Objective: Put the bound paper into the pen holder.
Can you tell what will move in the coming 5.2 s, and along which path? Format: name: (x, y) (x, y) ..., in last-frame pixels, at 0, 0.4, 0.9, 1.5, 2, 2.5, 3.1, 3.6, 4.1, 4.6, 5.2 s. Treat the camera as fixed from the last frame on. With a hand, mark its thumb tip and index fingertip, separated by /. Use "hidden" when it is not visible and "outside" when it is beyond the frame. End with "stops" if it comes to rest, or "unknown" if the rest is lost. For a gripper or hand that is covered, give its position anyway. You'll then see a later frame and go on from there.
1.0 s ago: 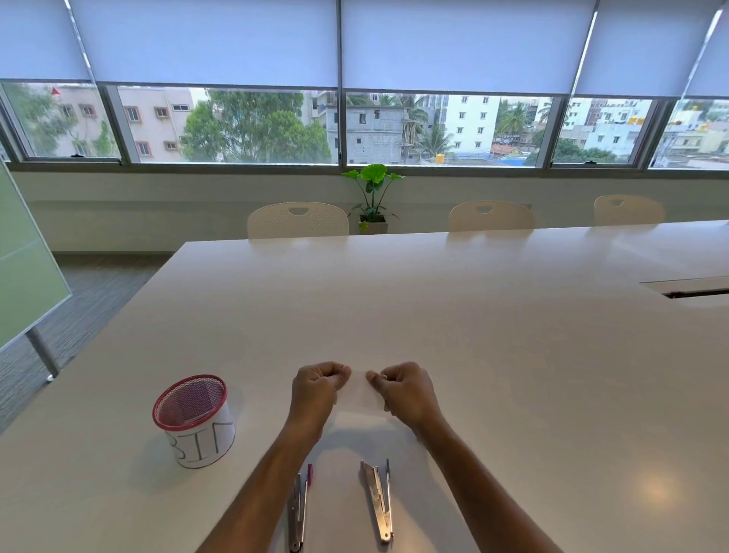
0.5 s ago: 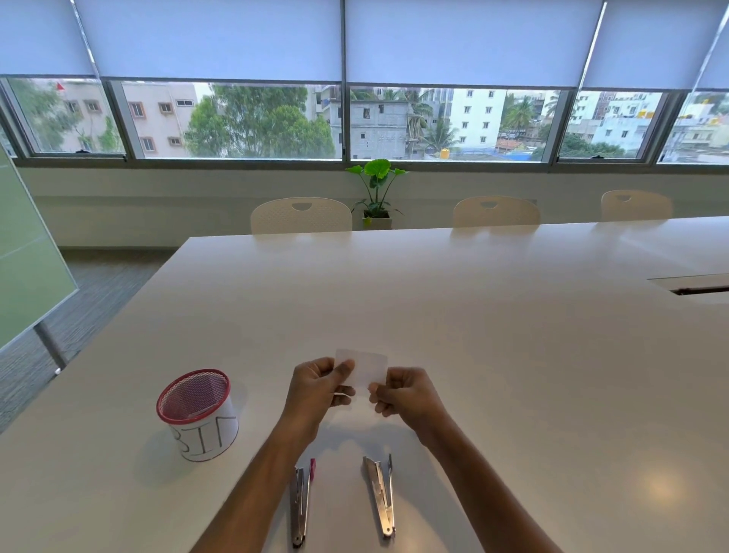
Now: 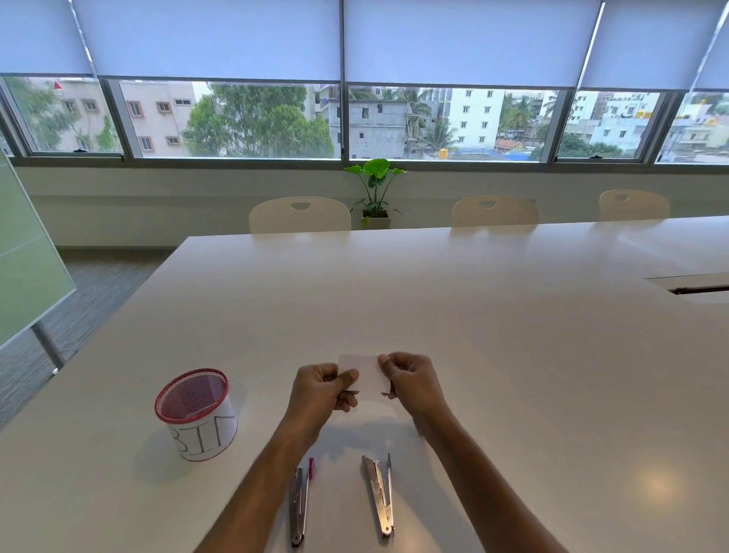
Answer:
small white paper: (364, 374) (363, 376) (354, 374) (347, 368) (353, 372) (367, 385) (367, 350) (356, 341) (354, 338) (349, 334) (345, 341)
silver and grey stapler: (379, 496) (379, 496) (379, 496) (374, 489) (385, 454) (385, 404) (385, 349) hidden hidden hidden (375, 332)
left hand: (354, 373)/(356, 379) (351, 361)/(356, 363) (342, 363)/(343, 364) (338, 371)/(337, 363) (343, 377)/(343, 369) (355, 384)/(353, 375) (359, 347)/(357, 344) (363, 339)/(362, 348) (357, 342)/(355, 342) (350, 343)/(348, 349) (333, 357)/(330, 354)
right hand: (380, 355)/(375, 376) (379, 355)/(376, 375) (374, 383)/(380, 387) (357, 479)/(382, 457) (383, 437)/(371, 425) (405, 356)/(398, 348) (388, 359)/(375, 328) (376, 351)/(368, 329) (368, 346)/(364, 328) (360, 346)/(352, 318) (366, 352)/(377, 326)

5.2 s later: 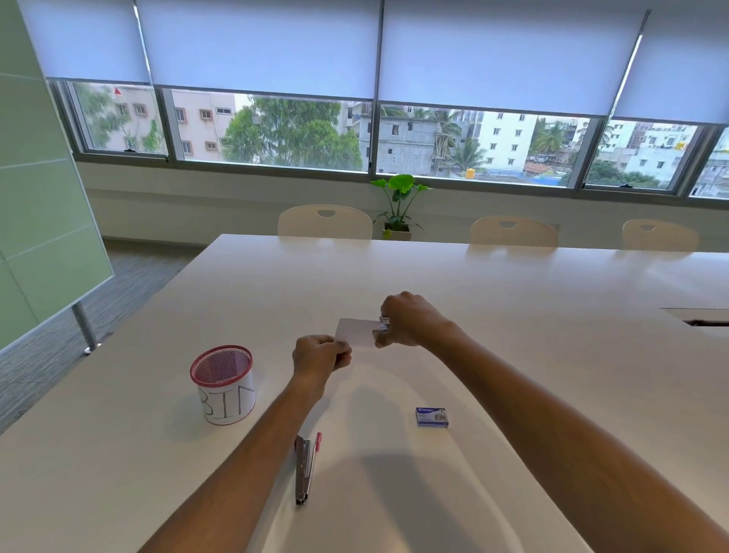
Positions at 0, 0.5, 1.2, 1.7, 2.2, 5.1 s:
small white paper: (358, 333) (354, 336) (354, 342) (377, 343) (363, 355) (229, 378)
silver and grey stapler: (385, 325) (392, 402) (369, 471) stops
left hand: (346, 346)/(343, 344) (341, 350)/(341, 350) (344, 351)/(343, 354) (356, 352)/(357, 357) (342, 339)/(336, 332) (340, 377)/(332, 356)
right hand: (375, 343)/(387, 322) (364, 394)/(387, 378) (347, 441)/(375, 428) (355, 345)/(369, 345) (381, 360)/(368, 361) (353, 362)/(363, 349)

